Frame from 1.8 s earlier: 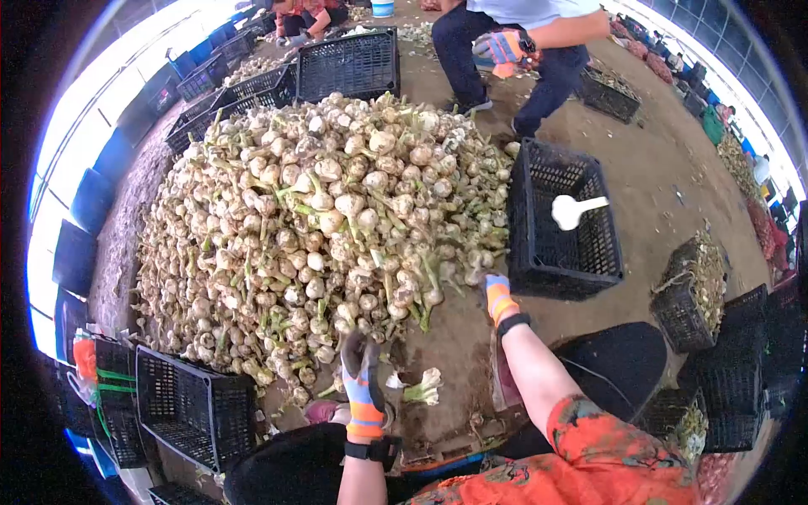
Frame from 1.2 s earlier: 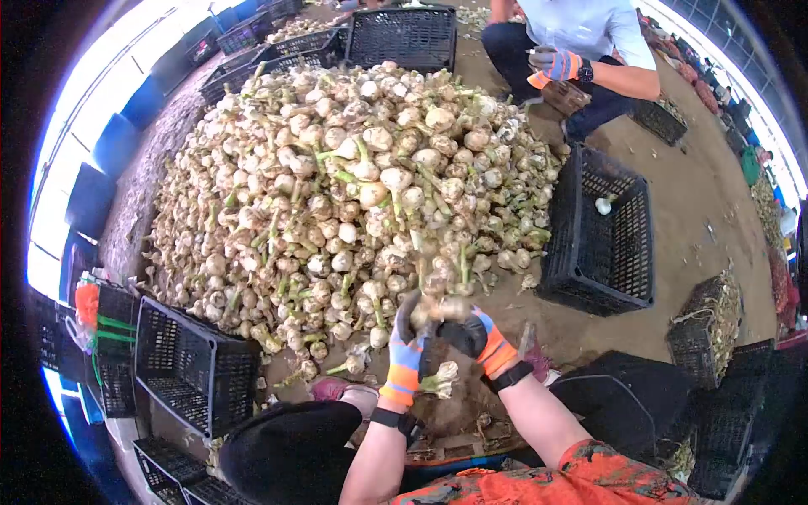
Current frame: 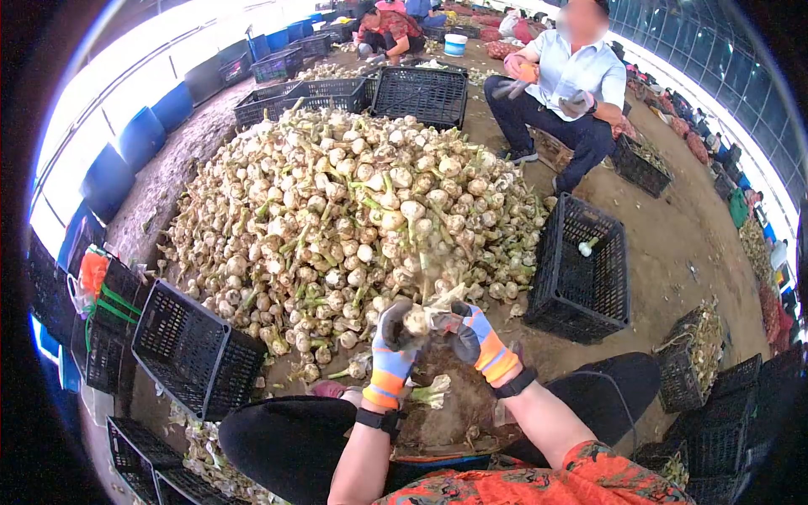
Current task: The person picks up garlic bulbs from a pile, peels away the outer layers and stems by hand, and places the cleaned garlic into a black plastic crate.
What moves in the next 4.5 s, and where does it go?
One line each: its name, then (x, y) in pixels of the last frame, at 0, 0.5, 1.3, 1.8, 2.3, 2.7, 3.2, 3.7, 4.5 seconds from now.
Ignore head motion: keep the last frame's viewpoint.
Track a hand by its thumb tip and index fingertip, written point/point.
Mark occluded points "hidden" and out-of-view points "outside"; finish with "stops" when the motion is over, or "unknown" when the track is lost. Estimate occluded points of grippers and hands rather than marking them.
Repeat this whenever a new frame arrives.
garlic bulb with stem: (418, 321) (420, 320) (416, 337) (423, 337) (403, 336) (438, 346) (589, 241) (569, 292) (569, 292)
garlic bulb with stem: hidden hidden hidden hidden hidden hidden hidden (413, 313) (429, 325)
left hand: (428, 336)/(409, 307) (418, 327)/(415, 305) (436, 347)/(414, 310) (420, 335)/(422, 325) (382, 328)/(394, 317) (398, 320)/(417, 313) (398, 323)/(390, 315) (421, 323)/(405, 299) (439, 336)/(422, 310)
right hand: (447, 322)/(441, 309) (454, 328)/(450, 314) (447, 345)/(439, 317) (467, 313)/(463, 301) (483, 331)/(484, 322) (461, 328)/(439, 326) (439, 293)/(443, 282) (425, 319)/(425, 302) (446, 322)/(437, 313)

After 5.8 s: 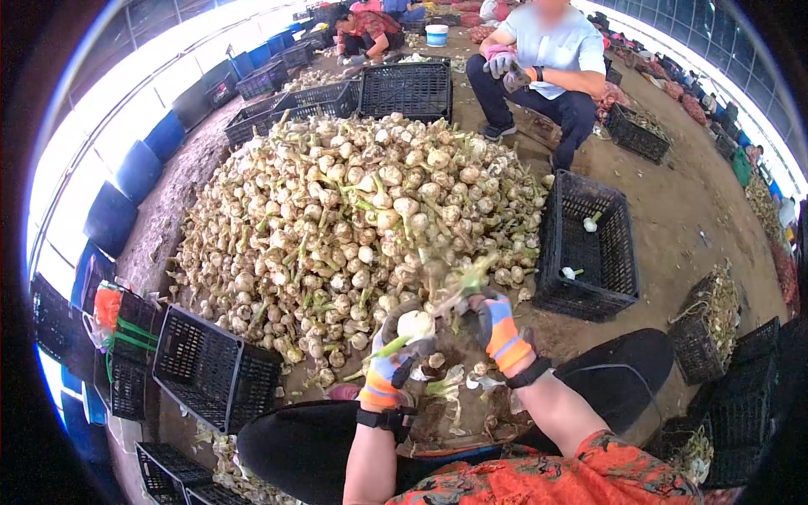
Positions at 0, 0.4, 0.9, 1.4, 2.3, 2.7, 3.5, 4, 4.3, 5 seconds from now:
garlic bulb with stem: (415, 327) (421, 324) (418, 325) (420, 325) (391, 321) (589, 253) (563, 259) stops
garlic bulb with stem: hidden hidden hidden hidden hidden (439, 301) (422, 317) (426, 314) (414, 320) (411, 319)
left hand: (428, 340)/(414, 306) (439, 337)/(414, 301) (423, 326)/(410, 306) (399, 321)/(404, 307) (371, 317)/(383, 303) (366, 328)/(368, 321) (415, 332)/(407, 315) (425, 330)/(412, 305) (427, 331)/(404, 312) (426, 333)/(399, 313)
right hand: (474, 297)/(470, 293) (445, 331)/(443, 309) (437, 342)/(441, 320) (465, 319)/(477, 298) (447, 356)/(444, 351) (450, 319)/(443, 316) (431, 316)/(422, 303) (447, 309)/(439, 300) (433, 311)/(427, 299) (425, 317)/(421, 307)

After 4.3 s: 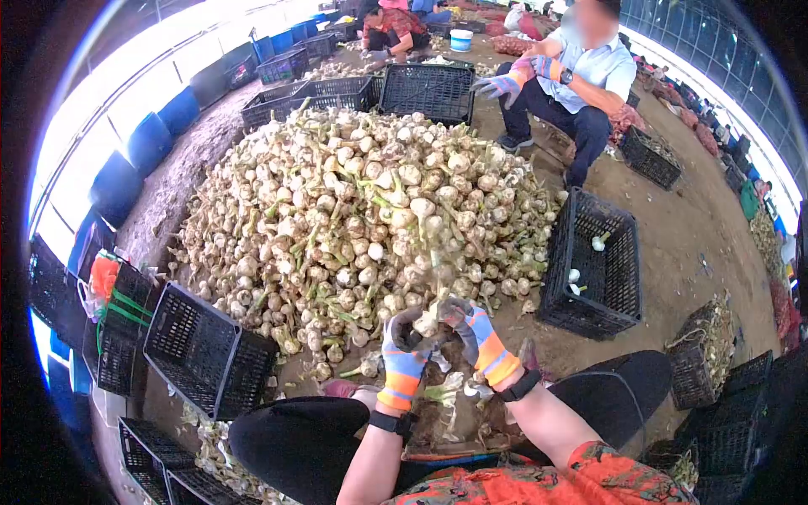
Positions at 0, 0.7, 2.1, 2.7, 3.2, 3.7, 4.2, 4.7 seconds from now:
left hand: (439, 334)/(418, 313) (439, 337)/(413, 313) (442, 343)/(421, 305) (431, 337)/(416, 305) (434, 337)/(421, 307) (431, 337)/(416, 311) (404, 328)/(402, 309) (415, 334)/(407, 317)

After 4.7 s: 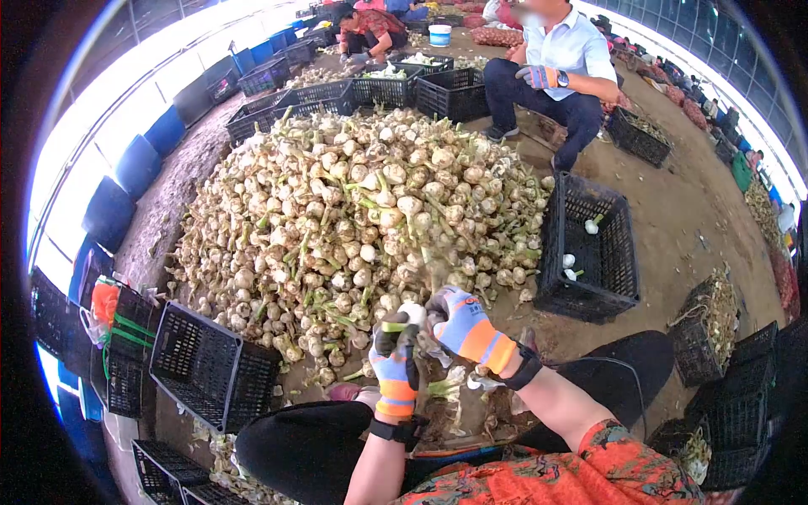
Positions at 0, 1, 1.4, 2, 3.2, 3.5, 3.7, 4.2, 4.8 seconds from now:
garlic bulb with stem: (409, 316) (389, 314) (342, 329) (230, 345) stops
garlic bulb with long green stem: hidden hidden hidden (346, 338) (365, 337) (366, 331) (380, 326) (361, 335) (380, 343)
left hand: (408, 331)/(399, 315) (378, 329)/(376, 308) (309, 330)/(326, 320) (373, 340)/(382, 328) (398, 345)/(373, 325) (388, 336)/(371, 320) (397, 340)/(374, 318) (385, 338)/(372, 319) (402, 346)/(388, 322)
right hand: (434, 321)/(437, 302) (454, 306)/(457, 295) (477, 368)/(477, 365) (392, 346)/(382, 323) (401, 335)/(398, 322) (428, 327)/(420, 301) (413, 317)/(408, 297) (410, 334)/(401, 317) (422, 324)/(423, 312)

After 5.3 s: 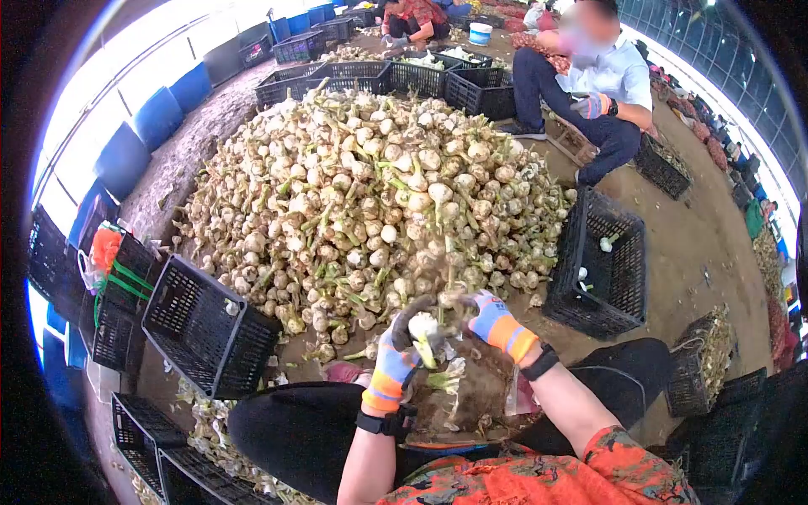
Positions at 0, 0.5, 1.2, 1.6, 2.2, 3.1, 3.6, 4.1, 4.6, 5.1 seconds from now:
garlic bulb with long green stem: (422, 328) (422, 334) (399, 318) (377, 322) (201, 311) (192, 334) stops
left hand: (432, 329)/(421, 299) (436, 343)/(423, 304) (385, 315)/(391, 304) (360, 314)/(362, 297) (273, 318)/(284, 300) (429, 327)/(407, 297) (419, 321)/(399, 294) (412, 315)/(407, 298) (430, 333)/(407, 300) (409, 319)/(388, 299)
right hand: (461, 320)/(454, 301) (442, 333)/(441, 319) (438, 298)/(446, 282) (450, 351)/(452, 342) (394, 332)/(396, 332) (429, 309)/(428, 301) (442, 317)/(439, 295) (447, 317)/(436, 299) (440, 324)/(436, 305) (426, 325)/(430, 309)

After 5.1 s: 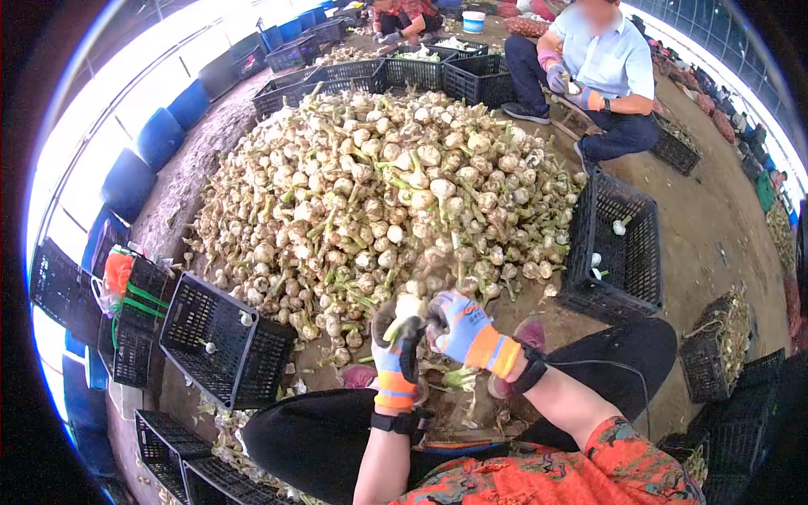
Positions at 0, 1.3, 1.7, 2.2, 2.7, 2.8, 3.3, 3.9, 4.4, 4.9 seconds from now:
garlic bulb with stem: (408, 311) (553, 242) stops
left hand: (414, 324)/(392, 304) (390, 321)/(382, 317) (395, 330)/(383, 322) (428, 323)/(410, 302) (429, 322)/(409, 301) (431, 323)/(409, 301) (421, 315)/(416, 297) (442, 324)/(411, 302) (443, 325)/(411, 303) (442, 327)/(423, 303)
right hand: (431, 329)/(434, 312) (435, 322)/(428, 317) (436, 333)/(430, 327) (436, 302)/(432, 294) (442, 307)/(437, 295) (440, 307)/(437, 299) (446, 309)/(444, 292) (448, 303)/(439, 294) (446, 304)/(438, 296) (453, 313)/(448, 294)

